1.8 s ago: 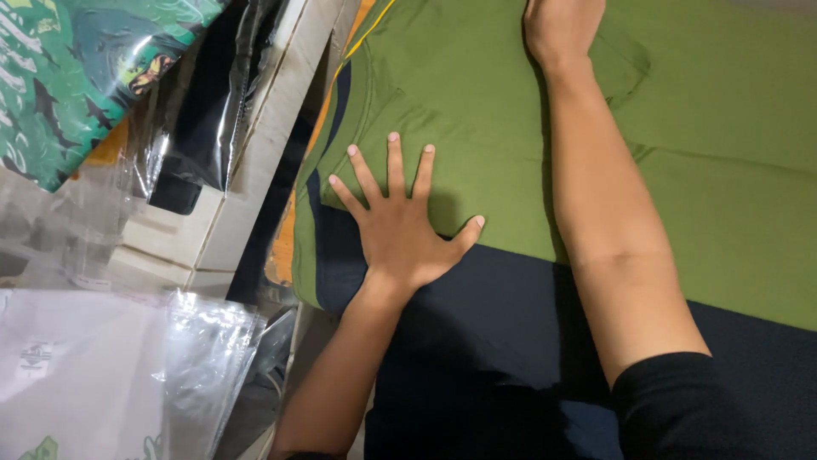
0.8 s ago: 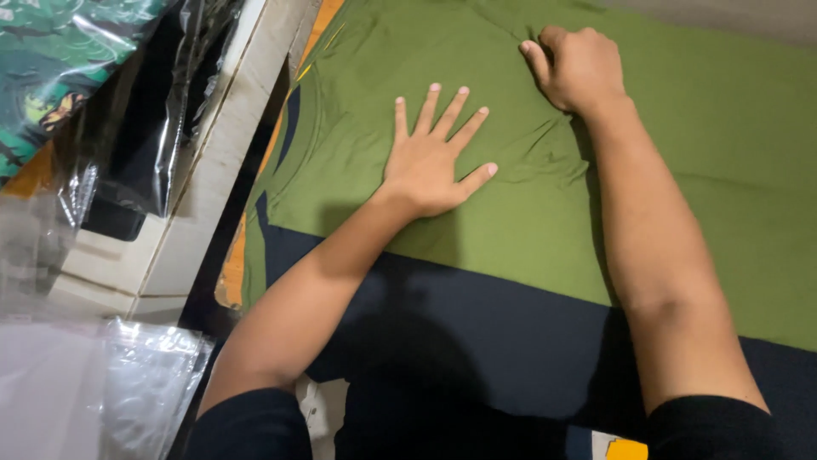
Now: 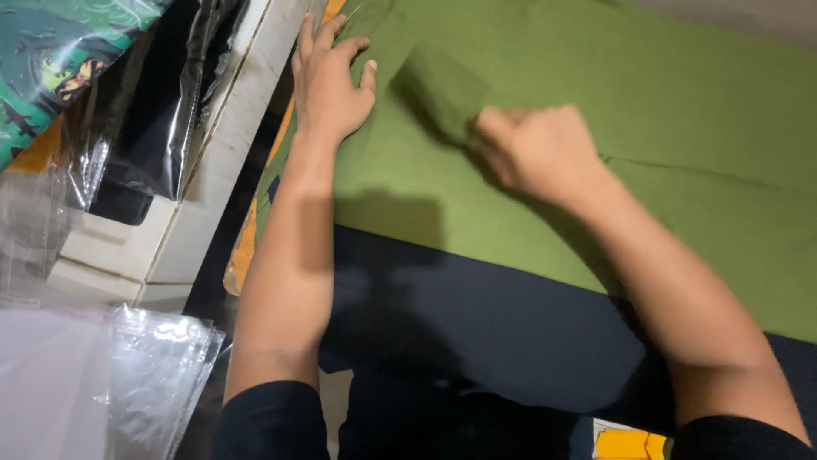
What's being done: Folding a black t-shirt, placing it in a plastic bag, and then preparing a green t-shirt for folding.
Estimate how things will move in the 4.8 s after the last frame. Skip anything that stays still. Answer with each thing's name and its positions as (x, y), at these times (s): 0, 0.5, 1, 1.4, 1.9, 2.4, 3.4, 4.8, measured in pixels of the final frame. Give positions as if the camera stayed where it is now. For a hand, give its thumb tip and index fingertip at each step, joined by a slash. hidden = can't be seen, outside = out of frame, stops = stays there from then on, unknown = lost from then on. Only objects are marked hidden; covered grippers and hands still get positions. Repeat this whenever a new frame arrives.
left hand: (368, 65)/(366, 46) (417, 95)/(395, 76) (380, 173)/(404, 114) (460, 140)/(456, 114) (420, 90)/(404, 50) (409, 87)/(393, 46) (571, 159)/(566, 144) (435, 49)/(432, 34)
right hand: (478, 135)/(498, 138) (514, 199)/(513, 189) (511, 219)/(506, 207) (483, 222)/(491, 162) (514, 216)/(498, 155) (600, 218)/(613, 175) (589, 215)/(619, 160) outside

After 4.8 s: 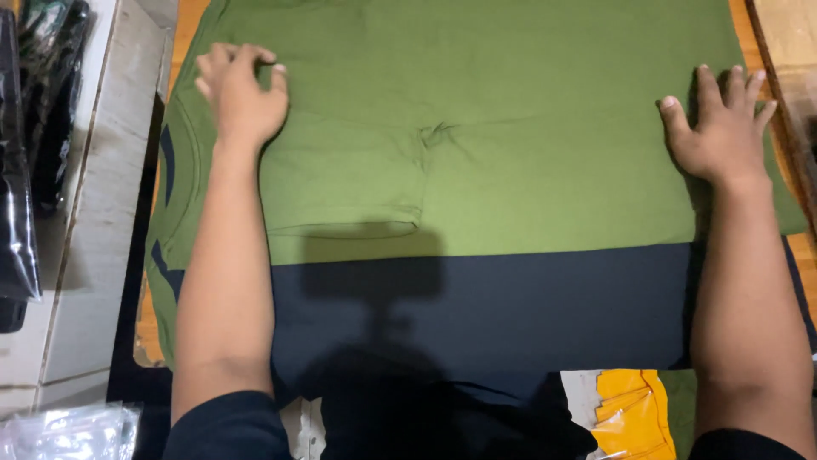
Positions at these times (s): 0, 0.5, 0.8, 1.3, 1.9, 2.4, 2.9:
olive green t-shirt: (453, 109) (447, 115) (452, 122) (440, 122) (450, 119) (456, 114) (456, 111)
left hand: (284, 71)/(277, 58) (277, 72)/(259, 64) (277, 73)/(260, 65) (271, 75)/(253, 67) (275, 70)/(256, 63) (278, 70)/(260, 62) (282, 68)/(266, 60)
right hand: (666, 99)/(701, 65) (626, 2)/outside outside unknown

